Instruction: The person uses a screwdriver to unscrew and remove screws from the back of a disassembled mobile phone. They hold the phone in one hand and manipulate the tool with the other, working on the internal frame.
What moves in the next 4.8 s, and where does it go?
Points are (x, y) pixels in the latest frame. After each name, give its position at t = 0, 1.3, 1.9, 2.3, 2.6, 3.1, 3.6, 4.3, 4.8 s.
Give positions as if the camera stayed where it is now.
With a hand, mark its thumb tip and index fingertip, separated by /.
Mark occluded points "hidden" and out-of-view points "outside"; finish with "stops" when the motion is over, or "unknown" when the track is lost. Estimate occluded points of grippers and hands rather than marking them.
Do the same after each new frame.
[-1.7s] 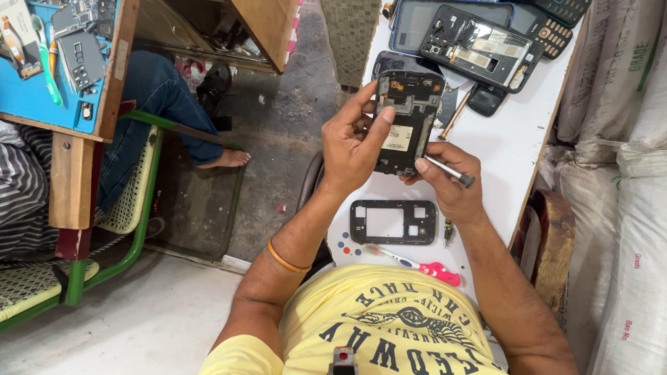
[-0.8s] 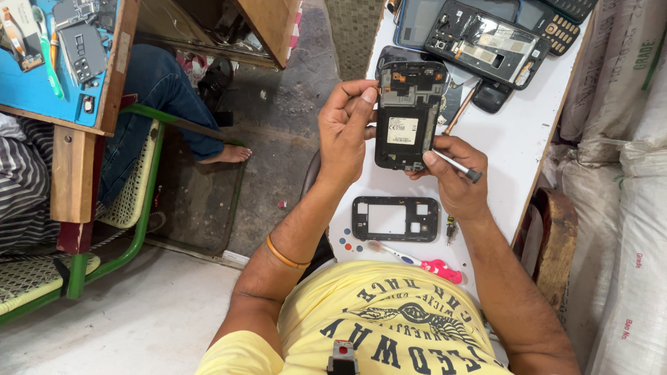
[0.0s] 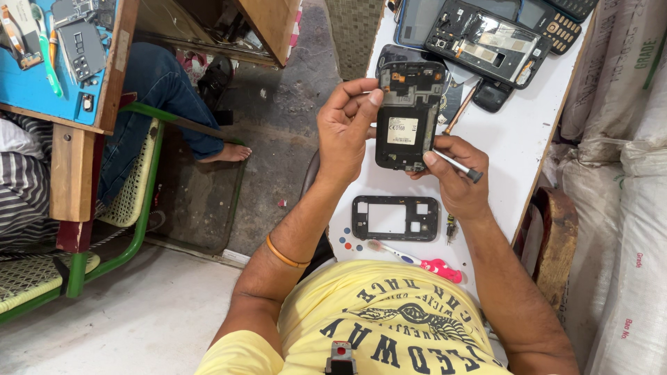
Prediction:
black disassembled smartphone with white label: (407, 116) (418, 148) (416, 152) (407, 139) (407, 139) (395, 123) (396, 121) (427, 99) (423, 105)
silver precision screwdriver with black cap: (450, 161) (471, 155) (471, 153) (453, 163) (453, 163) (442, 173) (460, 156) (484, 143) (484, 149)
left hand: (375, 95)/(377, 84) (402, 150)/(414, 146) (398, 158)/(408, 161) (390, 147)/(400, 155) (390, 145)/(401, 152) (381, 133)/(395, 132) (392, 143)/(396, 141) outside/(574, 370) unknown
right hand: (429, 154)/(419, 148) (451, 139)/(440, 132) (450, 138)/(437, 134) (422, 161)/(421, 156) (424, 164)/(418, 157) (417, 170)/(411, 173) (431, 152)/(429, 148) (460, 135)/(453, 128) (459, 138)/(451, 132)

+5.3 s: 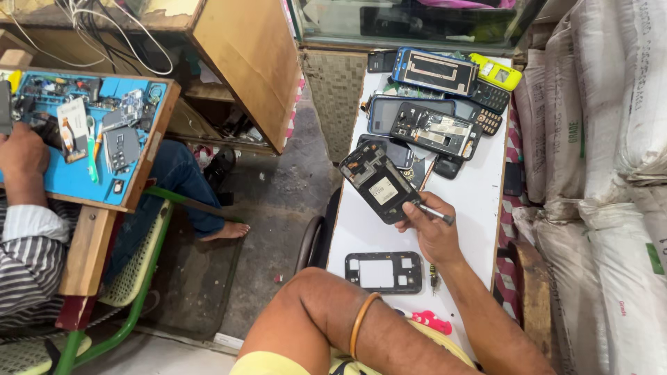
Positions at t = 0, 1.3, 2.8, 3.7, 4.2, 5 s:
black disassembled smartphone with white label: (379, 183) (370, 192) (381, 218) (378, 225) (392, 214) (371, 222)
silver precision screwdriver with black cap: (430, 210) (413, 224) (416, 222) (416, 225) (427, 219) (425, 215)
left hand: outside (344, 175)/(346, 163) (380, 207)/(371, 179) (372, 200)/(366, 189) (378, 228)/(376, 209) (356, 223)/(360, 217)
right hand: (409, 205)/(405, 202) (398, 225)/(388, 224) (393, 215)/(395, 212) (394, 219)/(393, 218) (413, 204)/(406, 208) (406, 205)/(402, 204)

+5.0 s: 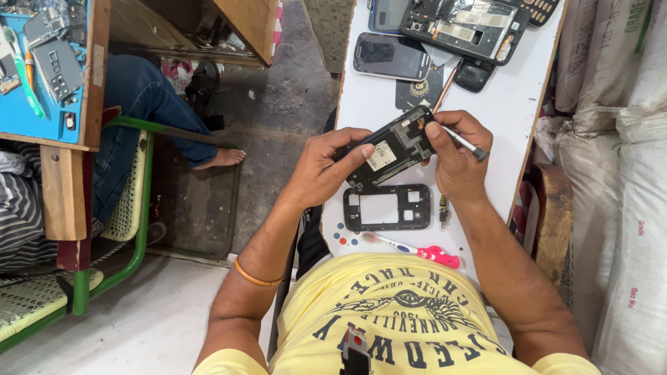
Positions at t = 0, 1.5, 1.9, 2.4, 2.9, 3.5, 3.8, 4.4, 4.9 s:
black disassembled smartphone with white label: (387, 149) (394, 166) (384, 149) (384, 147) (379, 140) (355, 118) (354, 115) (365, 116) (366, 114)
silver precision screwdriver with black cap: (459, 139) (460, 135) (434, 154) (419, 156) (429, 150) (417, 168) (407, 183) (392, 189) (421, 178)
left hand: (367, 151)/(373, 142) (353, 155)/(401, 156) (349, 149)/(387, 140) (350, 152)/(384, 147) (338, 145)/(391, 135) (314, 130)/(369, 113) (316, 128)/(367, 109) (324, 126)/(378, 116) (324, 123)/(376, 111)
right hand: (435, 126)/(429, 123) (463, 121)/(435, 117) (428, 151)/(427, 142) (412, 152)/(411, 142) (424, 149)/(424, 142) (405, 162)/(414, 154) (395, 176)/(399, 170) (379, 185)/(382, 178) (406, 173)/(414, 164)

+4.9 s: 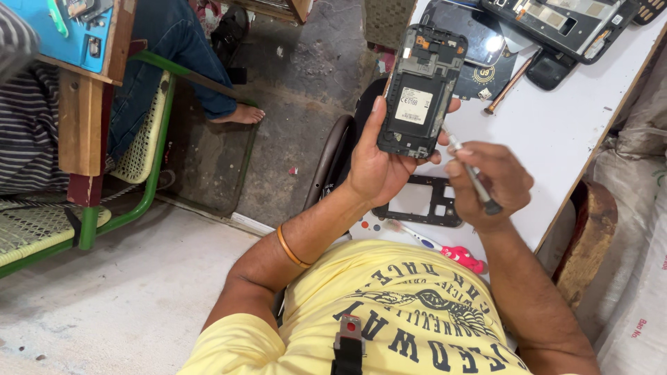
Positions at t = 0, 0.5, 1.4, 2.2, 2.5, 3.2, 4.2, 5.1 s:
black disassembled smartphone with white label: (421, 93) (415, 95) (417, 102) (411, 102) (411, 100) (416, 112) (432, 129) (425, 115)
silver precision screwdriver with black cap: (468, 170) (471, 159) (472, 155) (465, 171) (468, 173) (475, 173) (476, 160) (517, 147)
left hand: (373, 97)/(432, 91) (367, 100)/(425, 91) (365, 103)/(424, 96) (362, 103)/(421, 95) (361, 104)/(419, 95) (370, 111)/(426, 103) (387, 130)/(420, 132) (422, 157)/(401, 110)
right hand: (451, 162)/(462, 154) (454, 151)/(467, 147) (464, 154)/(472, 143) (452, 165)/(450, 155) (458, 169)/(454, 158) (465, 160)/(458, 159) (469, 154)/(465, 145) (505, 143)/(510, 126)

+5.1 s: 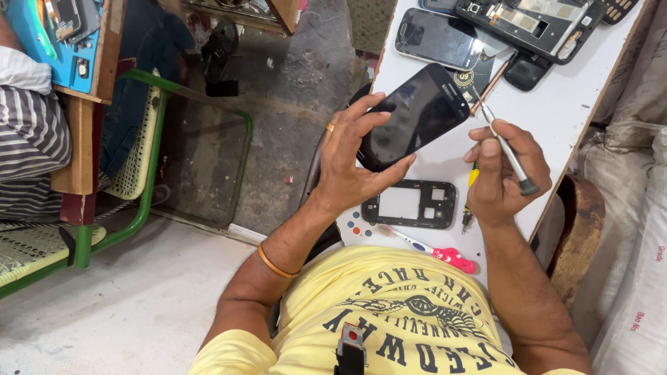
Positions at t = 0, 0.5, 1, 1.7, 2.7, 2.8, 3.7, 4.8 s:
black disassembled smartphone with white label: (411, 118) (410, 116) (402, 106) (403, 104) (420, 126) (422, 128) (418, 138) (421, 137)
silver precision screwdriver with black cap: (503, 146) (505, 141) (506, 143) (494, 134) (494, 124) (495, 123) (484, 120) (486, 120)
left hand: (410, 159)/(386, 114) (407, 162)/(380, 96) (356, 102)/(413, 98) (360, 94)/(414, 97) (384, 110)/(432, 120) (385, 116)/(429, 121) (409, 105)/(418, 116) (406, 112)/(418, 104)
right hand: (491, 142)/(496, 125) (499, 144)/(498, 125) (498, 134)/(492, 117) (467, 126)/(477, 109) (466, 120)/(479, 99) (469, 120)/(479, 100) (455, 124)/(462, 107) (459, 120)/(464, 105)

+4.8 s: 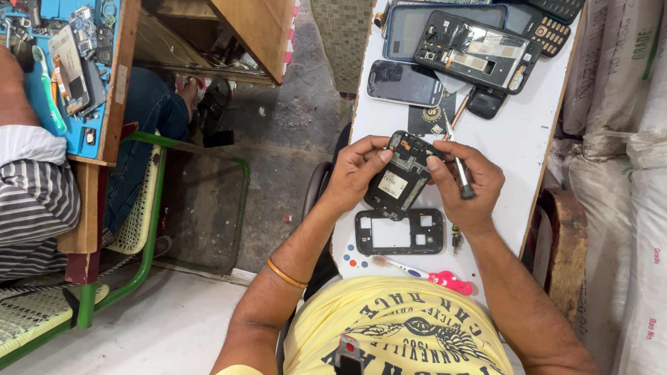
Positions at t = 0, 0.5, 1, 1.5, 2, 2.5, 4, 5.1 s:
black disassembled smartphone with white label: (402, 175) (402, 177) (398, 173) (407, 170) (409, 172) (404, 165) (410, 127) (417, 125)
silver precision screwdriver with black cap: (456, 158) (456, 159) (441, 167) (452, 162) (453, 157) (442, 165) (462, 159) (465, 154)
left hand: (387, 154)/(397, 146) (386, 154)/(394, 153) (381, 148)/(390, 150) (377, 146)/(395, 143) (387, 152)/(395, 152) (379, 145)/(393, 144) (381, 148)/(389, 128) (394, 157)/(391, 120)
right hand: (433, 160)/(437, 146) (430, 161)/(434, 146) (420, 166)/(417, 159) (430, 158)/(427, 147) (432, 158)/(434, 143) (420, 167)/(420, 154) (441, 157)/(439, 138) (446, 154)/(445, 133)

